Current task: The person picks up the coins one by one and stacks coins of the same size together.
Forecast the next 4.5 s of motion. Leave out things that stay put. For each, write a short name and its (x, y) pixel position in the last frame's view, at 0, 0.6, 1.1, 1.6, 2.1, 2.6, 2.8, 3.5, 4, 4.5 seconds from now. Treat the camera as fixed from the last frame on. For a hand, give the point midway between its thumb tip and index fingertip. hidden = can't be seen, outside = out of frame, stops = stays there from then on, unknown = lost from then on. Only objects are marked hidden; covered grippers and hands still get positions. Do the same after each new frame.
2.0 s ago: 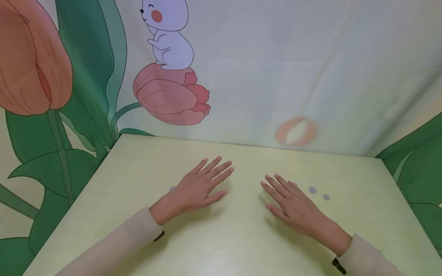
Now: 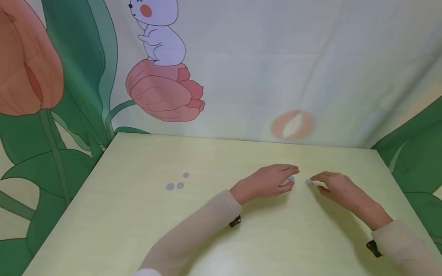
left hand: (282, 173) (291, 173) (292, 174) (294, 176) (294, 176) (293, 176) (293, 176) (293, 177) (289, 177) (286, 180)
right hand: (300, 179) (301, 179) (299, 178) (297, 177) (296, 178) (295, 178) (296, 178) (295, 179) (294, 179) (291, 181)

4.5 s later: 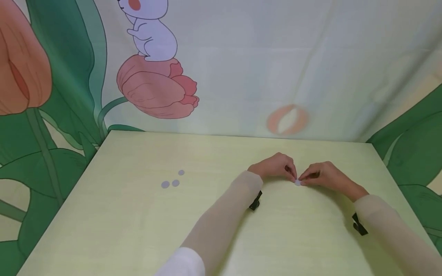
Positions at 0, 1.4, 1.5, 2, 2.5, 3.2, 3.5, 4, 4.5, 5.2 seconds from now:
large silver coin: (298, 182) (277, 182) (277, 183) (274, 183) (271, 183) (265, 185) (265, 184) (258, 184) (249, 185) (246, 185)
left hand: (282, 176) (263, 176) (263, 176) (261, 177) (258, 178) (252, 178) (252, 178) (247, 179) (239, 179) (235, 180)
right hand: (287, 177) (269, 177) (268, 177) (267, 179) (264, 179) (257, 179) (257, 179) (252, 179) (243, 179) (240, 179)

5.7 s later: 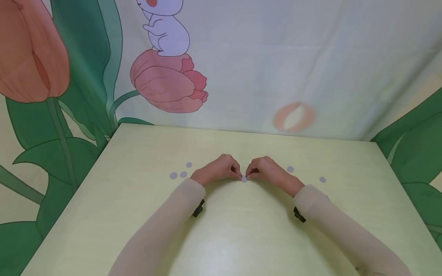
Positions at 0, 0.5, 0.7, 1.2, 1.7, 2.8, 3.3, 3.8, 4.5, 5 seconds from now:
left hand: (234, 175) (231, 175) (231, 175) (232, 175) (230, 176) (188, 167) (173, 174) stops

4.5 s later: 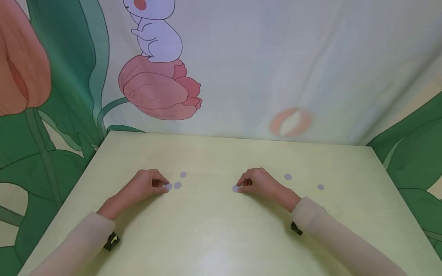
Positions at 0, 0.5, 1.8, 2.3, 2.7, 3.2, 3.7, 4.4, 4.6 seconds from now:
large silver coin: (168, 186) (169, 185) (188, 180) (198, 176) (205, 174) (213, 176) (225, 180) (235, 185) (235, 186)
left hand: (170, 182) (170, 182) (187, 176) (196, 174) (202, 173) (209, 174) (220, 178) (228, 181) (228, 182)

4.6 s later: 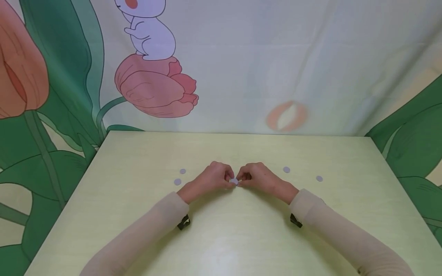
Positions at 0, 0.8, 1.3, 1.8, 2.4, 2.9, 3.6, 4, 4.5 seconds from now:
right hand: (231, 178) (232, 178) (232, 179) (233, 180) (244, 177) (269, 164) (280, 163) (275, 166) (275, 168)

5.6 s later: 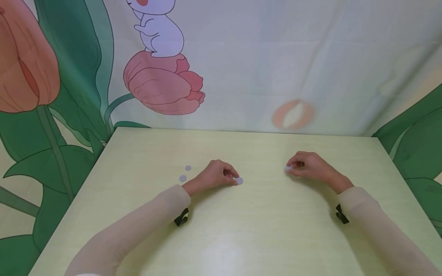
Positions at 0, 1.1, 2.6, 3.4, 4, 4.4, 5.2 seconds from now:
medium silver coin: (288, 169) (265, 179) (253, 182) stops
left hand: (231, 176) (232, 176) (232, 176) (232, 176) (190, 164) (177, 171) (184, 174)
right hand: (276, 166) (256, 175) (246, 177) stops

